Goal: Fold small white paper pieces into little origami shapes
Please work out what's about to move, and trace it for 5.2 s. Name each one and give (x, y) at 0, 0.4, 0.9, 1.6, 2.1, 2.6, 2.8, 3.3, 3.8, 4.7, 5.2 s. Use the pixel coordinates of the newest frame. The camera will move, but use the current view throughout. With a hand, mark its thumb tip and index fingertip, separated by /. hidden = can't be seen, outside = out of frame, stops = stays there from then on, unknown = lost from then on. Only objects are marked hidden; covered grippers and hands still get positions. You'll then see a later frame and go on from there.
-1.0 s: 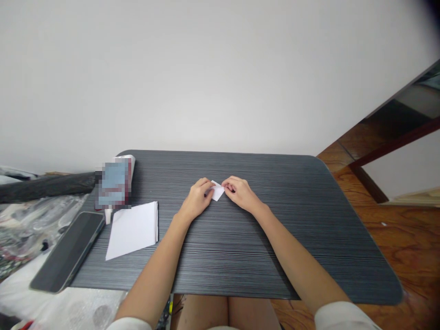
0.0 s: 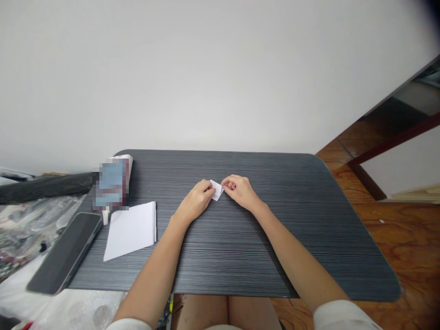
small folded white paper: (217, 190) (219, 191) (221, 191) (226, 194) (227, 194) (227, 194) (228, 195) (227, 194) (226, 194) (222, 198) (219, 188)
left hand: (213, 193)/(215, 196) (214, 195)/(221, 193) (218, 198)/(226, 194) (225, 201)/(230, 196) (226, 201)/(231, 196) (227, 201)/(232, 197) (228, 201)/(233, 197) (226, 200)/(231, 195) (226, 200)/(230, 195) (225, 191)/(227, 182) (217, 183)/(216, 179)

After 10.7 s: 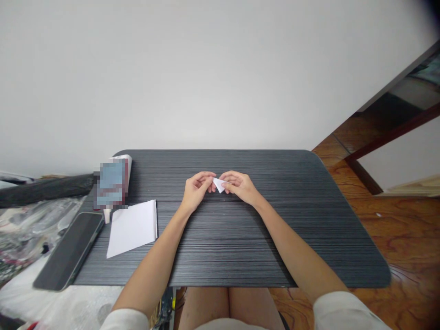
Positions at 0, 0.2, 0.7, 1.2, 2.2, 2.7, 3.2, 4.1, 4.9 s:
left hand: (214, 179)/(217, 176) (215, 181)/(219, 176) (215, 180)/(218, 178) (216, 182)/(214, 180) (216, 196)/(219, 190) (217, 196)/(220, 189) (217, 192)/(221, 183) (216, 191)/(220, 184) (215, 189)/(218, 180)
right hand: (222, 186)/(221, 180) (223, 184)/(222, 180) (221, 185)/(220, 178) (220, 187)/(219, 181) (221, 195)/(217, 192) (221, 195)/(217, 191) (223, 189)/(218, 187) stops

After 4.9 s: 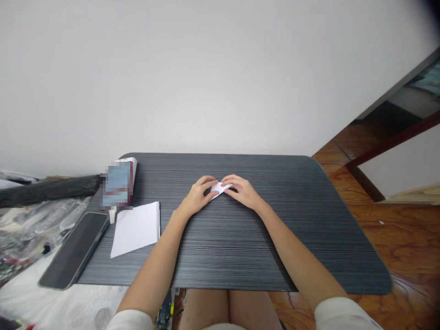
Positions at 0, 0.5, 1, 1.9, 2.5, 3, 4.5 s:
right hand: (225, 190)/(221, 188) (222, 189)/(219, 176) (223, 188)/(221, 180) (225, 184)/(220, 176) (225, 188)/(222, 186) stops

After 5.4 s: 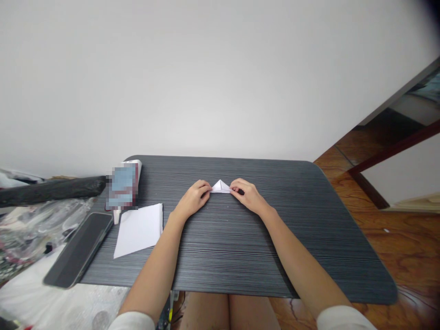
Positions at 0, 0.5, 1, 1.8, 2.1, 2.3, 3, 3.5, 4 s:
small folded white paper: (221, 187) (222, 186) (221, 187) (219, 184) (222, 189) (220, 194) stops
left hand: (210, 192)/(215, 192) (212, 187)/(217, 186) (212, 185)/(216, 186) (213, 188)/(212, 183) (216, 194)/(217, 177) (217, 192)/(218, 187) (215, 187)/(218, 187) (217, 188)/(218, 184) (218, 187)/(218, 194)
right hand: (232, 191)/(229, 193) (232, 187)/(231, 188) (232, 187)/(231, 187) (231, 191)/(224, 185) (229, 187)/(227, 182) (227, 189)/(221, 179) (224, 191)/(217, 188) (226, 191)/(221, 194) (222, 192)/(220, 189)

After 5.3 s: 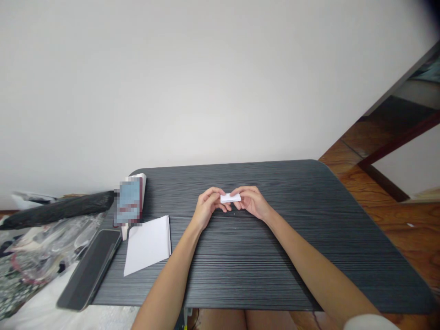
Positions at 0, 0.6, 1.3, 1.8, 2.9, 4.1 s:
left hand: (223, 195)/(225, 195) (226, 198)/(228, 194) (227, 203)/(229, 201) (228, 205)/(231, 201) (225, 196)/(229, 196) (228, 199)/(228, 199)
right hand: (237, 193)/(233, 197) (234, 194)/(230, 192) (234, 196)/(231, 195) (235, 196)/(231, 196) (229, 199)/(231, 197) (231, 202)/(230, 197)

